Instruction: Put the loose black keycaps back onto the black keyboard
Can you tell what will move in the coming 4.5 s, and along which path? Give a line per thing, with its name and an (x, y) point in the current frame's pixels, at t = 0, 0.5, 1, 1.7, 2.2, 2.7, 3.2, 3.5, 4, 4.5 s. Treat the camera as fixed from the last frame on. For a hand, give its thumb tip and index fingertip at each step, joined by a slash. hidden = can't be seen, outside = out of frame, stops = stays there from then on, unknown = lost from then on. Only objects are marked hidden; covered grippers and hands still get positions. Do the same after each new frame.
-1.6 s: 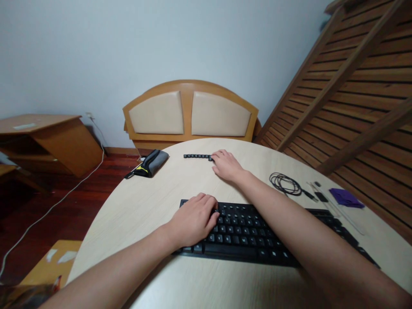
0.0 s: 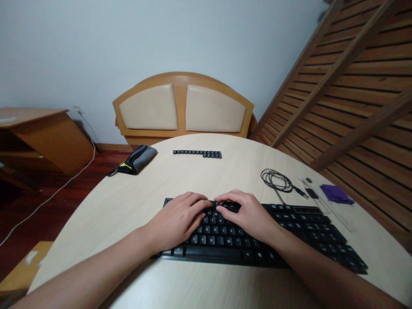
left hand: (203, 214)/(213, 208) (204, 214)/(212, 209) (203, 214)/(213, 209) (203, 214)/(212, 210) (203, 214)/(212, 210) (200, 216)/(214, 210) (200, 218)/(215, 216) stops
right hand: (218, 207)/(213, 202) (218, 202)/(213, 200) (217, 204)/(214, 203) (216, 207)/(213, 209) (216, 213)/(216, 212) stops

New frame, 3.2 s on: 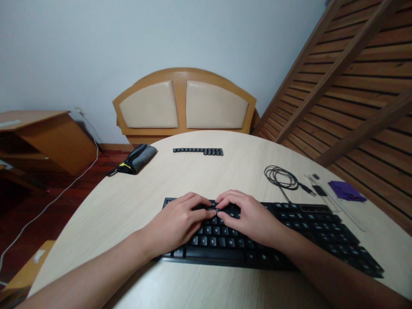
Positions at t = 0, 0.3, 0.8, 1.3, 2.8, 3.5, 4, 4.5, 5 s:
left hand: (201, 218)/(217, 216) (200, 218)/(217, 216) (203, 217)/(218, 217) (203, 217)/(217, 217) (196, 217)/(211, 216) (208, 217)/(212, 207) stops
right hand: (220, 213)/(218, 212) (219, 213)/(218, 213) (220, 213)/(217, 211) (220, 213)/(217, 211) (217, 236)/(213, 200) (216, 221)/(208, 202) (211, 167)/(208, 158) (206, 162)/(203, 152) (205, 162)/(201, 154)

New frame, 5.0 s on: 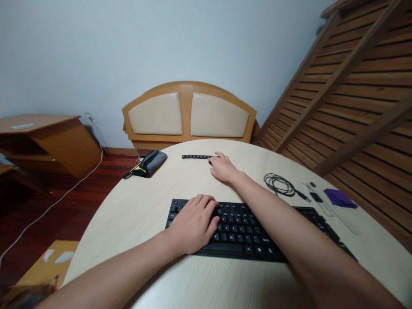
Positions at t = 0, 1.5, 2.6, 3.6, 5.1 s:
black keycap: (210, 162) (233, 202) (227, 207) (226, 210) (224, 211)
right hand: (212, 168)/(207, 161) (232, 205)/(225, 199) (228, 209)/(221, 206) (229, 214)/(223, 212) (228, 215)/(224, 213)

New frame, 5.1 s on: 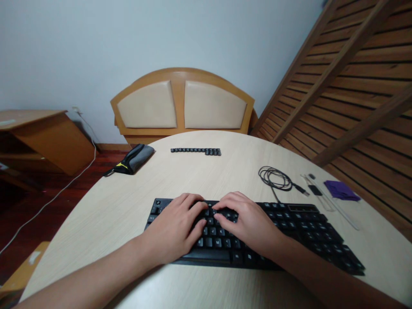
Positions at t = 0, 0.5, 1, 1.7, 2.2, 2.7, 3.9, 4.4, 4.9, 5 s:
black keycap: (207, 153) (207, 153) (207, 153) (207, 153) (207, 153) (207, 153) (206, 156) (219, 191) (217, 208) (217, 210)
left hand: (204, 221)/(209, 212) (206, 222)/(210, 214) (207, 224)/(210, 216) (207, 225)/(210, 217) (207, 224)/(210, 217) (207, 223)/(208, 215) (208, 224)/(208, 215) (207, 223)/(209, 214) (198, 212)/(197, 213) (205, 220)/(208, 214)
right hand: (217, 214)/(213, 211) (218, 215)/(215, 213) (219, 217)/(215, 216) (218, 219)/(215, 219) (220, 217)/(214, 215) (226, 198)/(218, 198) (207, 158)/(205, 156) (221, 193)/(218, 189) (220, 208)/(215, 204) (221, 209)/(215, 205)

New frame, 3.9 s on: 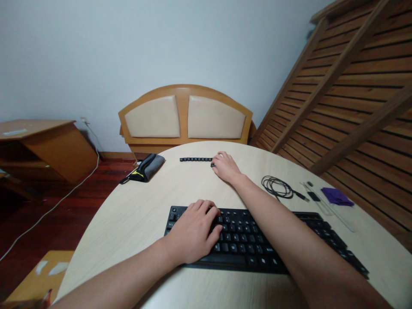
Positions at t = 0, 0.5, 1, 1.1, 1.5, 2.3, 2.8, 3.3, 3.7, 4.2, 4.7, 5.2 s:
black keycap: (213, 165) (229, 197) (229, 211) (229, 213) (230, 216) (229, 217) (229, 217) (229, 217) (229, 218) stops
left hand: (221, 226)/(220, 219) (220, 226)/(221, 218) (211, 216)/(210, 217) (218, 223)/(220, 218) (222, 229)/(227, 222) stops
right hand: (213, 167)/(212, 165) (230, 199)/(226, 196) (231, 212)/(225, 209) (232, 213)/(226, 210) (234, 217)/(228, 214) (233, 223)/(228, 219) (233, 219)/(228, 217) (234, 220)/(228, 218) stops

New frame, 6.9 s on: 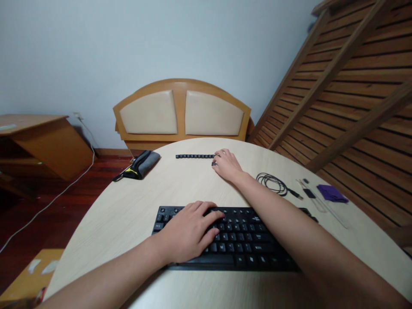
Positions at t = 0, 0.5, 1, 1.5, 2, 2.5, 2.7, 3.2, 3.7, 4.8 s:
black keycap: (214, 163) (230, 193) (230, 204) (227, 212) (225, 213) (225, 214) (225, 214) (224, 214) (224, 215) (227, 217)
right hand: (214, 165)/(213, 163) (232, 194)/(229, 192) (232, 206)/(227, 203) (230, 215)/(225, 211) (230, 220)/(225, 216) (230, 222)/(227, 218) (231, 222)/(227, 219) (231, 221)/(227, 219) (229, 221)/(226, 218) (233, 214)/(227, 219)

